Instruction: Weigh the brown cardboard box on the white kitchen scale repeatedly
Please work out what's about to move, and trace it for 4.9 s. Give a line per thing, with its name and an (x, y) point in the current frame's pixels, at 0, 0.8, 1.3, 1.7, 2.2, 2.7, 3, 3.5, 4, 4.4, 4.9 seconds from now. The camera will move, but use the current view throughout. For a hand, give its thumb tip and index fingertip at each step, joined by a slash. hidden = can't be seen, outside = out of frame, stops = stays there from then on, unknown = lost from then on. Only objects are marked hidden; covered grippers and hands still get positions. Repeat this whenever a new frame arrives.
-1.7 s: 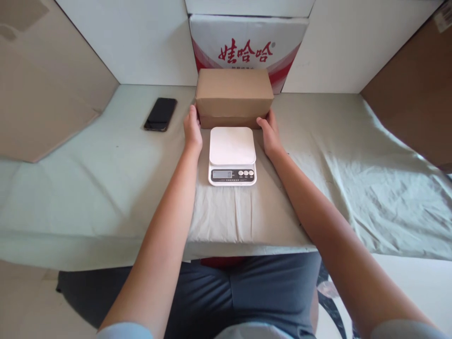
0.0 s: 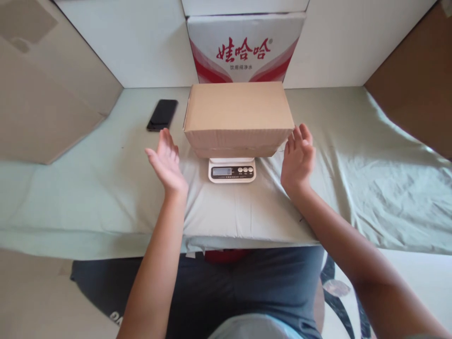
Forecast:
left hand: (146, 147)/(168, 125) (154, 138)/(183, 128) (151, 137)/(185, 131) (153, 136)/(185, 133) (159, 133)/(185, 135) (162, 134)/(183, 134) (161, 134)/(184, 134) (158, 135)/(178, 133) (159, 138)/(175, 132) (173, 141)/(187, 128) (180, 142)/(193, 131)
right hand: (298, 142)/(296, 122) (307, 134)/(295, 131) (308, 132)/(295, 132) (305, 131)/(291, 132) (299, 130)/(287, 133) (298, 129)/(286, 134) (297, 130)/(286, 135) (295, 131)/(284, 136) (295, 134)/(285, 131) (290, 139)/(282, 124) (268, 147)/(267, 131)

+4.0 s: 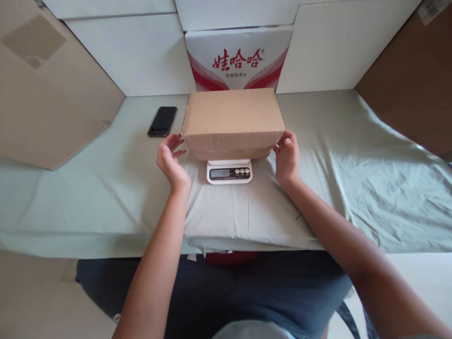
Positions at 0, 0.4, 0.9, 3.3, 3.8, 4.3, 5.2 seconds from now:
brown cardboard box: (233, 124) (234, 124) (232, 124) (225, 103) (226, 102) (223, 95) (229, 123)
left hand: (159, 142)/(174, 136) (172, 145)/(185, 132) (178, 146)/(191, 136) (188, 107)/(196, 115) (187, 107)/(198, 113) (168, 122)/(187, 123) (172, 145)/(191, 142)
right hand: (287, 135)/(279, 133) (282, 140)/(276, 127) (262, 148)/(261, 133) (253, 105)/(247, 96) (251, 109)/(246, 100) (253, 113)/(256, 88) (259, 154)/(265, 121)

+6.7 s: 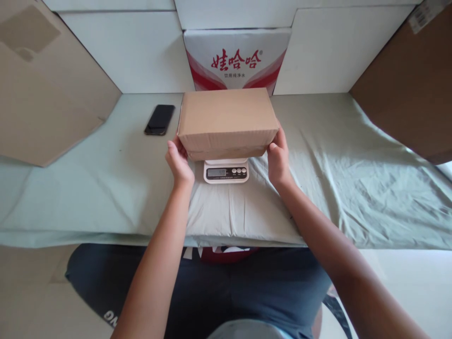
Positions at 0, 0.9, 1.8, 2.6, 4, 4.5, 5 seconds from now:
brown cardboard box: (227, 124) (227, 124) (227, 124) (232, 111) (226, 102) (226, 102) (226, 88)
right hand: (268, 146)/(269, 118) (266, 147)/(267, 120) (264, 147)/(263, 121) (274, 139)/(268, 116) (258, 104)/(252, 100) (258, 104)/(250, 102) (264, 107)/(259, 90)

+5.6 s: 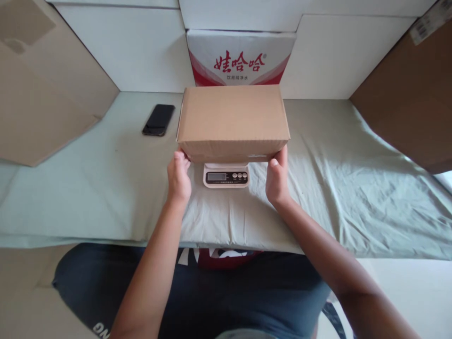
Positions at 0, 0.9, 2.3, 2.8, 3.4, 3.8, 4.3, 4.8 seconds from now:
brown cardboard box: (232, 124) (231, 128) (233, 127) (233, 128) (232, 127) (232, 127) (238, 115) (231, 101)
left hand: (173, 150)/(193, 141) (174, 150)/(193, 141) (167, 151)/(181, 135) (169, 151)/(183, 135) (167, 152)/(183, 134) (166, 148)/(184, 130) (155, 129)/(198, 124) (182, 104)/(204, 102)
right hand: (271, 160)/(271, 131) (268, 156)/(267, 130) (280, 144)/(271, 133) (282, 147)/(266, 133) (284, 148)/(266, 128) (278, 146)/(260, 134) unknown

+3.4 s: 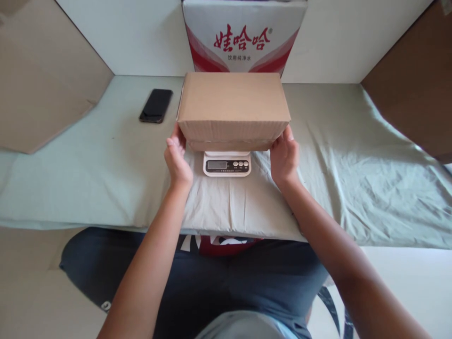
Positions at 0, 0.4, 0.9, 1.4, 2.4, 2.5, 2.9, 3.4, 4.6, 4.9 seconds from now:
brown cardboard box: (233, 111) (233, 111) (240, 97) (233, 84) (232, 88) (232, 87) (232, 85) (237, 103) (233, 111) (233, 111)
left hand: (165, 137)/(181, 121) (163, 133)/(182, 116) (150, 111)/(197, 108) (179, 87)/(203, 85) (178, 93)/(198, 90) (179, 93)/(199, 89) (182, 82)/(204, 83) (168, 127)/(194, 113) (118, 120)/(144, 108) (114, 121)/(149, 109)
right hand: (289, 133)/(269, 113) (283, 131)/(263, 120) unknown

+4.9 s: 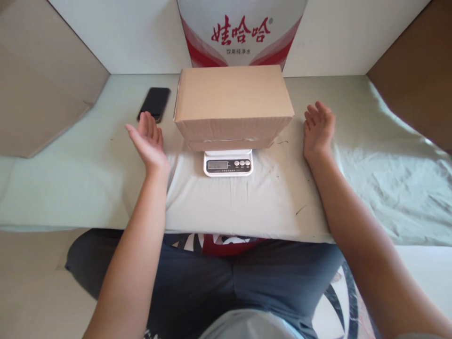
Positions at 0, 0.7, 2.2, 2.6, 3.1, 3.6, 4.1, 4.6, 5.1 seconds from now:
brown cardboard box: (233, 107) (233, 107) (233, 107) (234, 108) (234, 108) (236, 98) (225, 73) (230, 83) (231, 84)
left hand: (110, 122)/(146, 108) (114, 131)/(148, 112) (155, 135)/(185, 117) (162, 134)/(188, 121) (163, 136)/(190, 121) (160, 119)/(194, 112) (172, 77)/(192, 81) (181, 86)/(201, 87) (177, 90)/(195, 85)
right hand: (328, 110)/(315, 103) (326, 108)/(312, 104) (307, 116)/(288, 106) (294, 124)/(277, 110) (276, 134)/(269, 118) (281, 125)/(273, 102) (272, 77)/(260, 63) (268, 86)/(262, 83) (244, 142)/(260, 107)

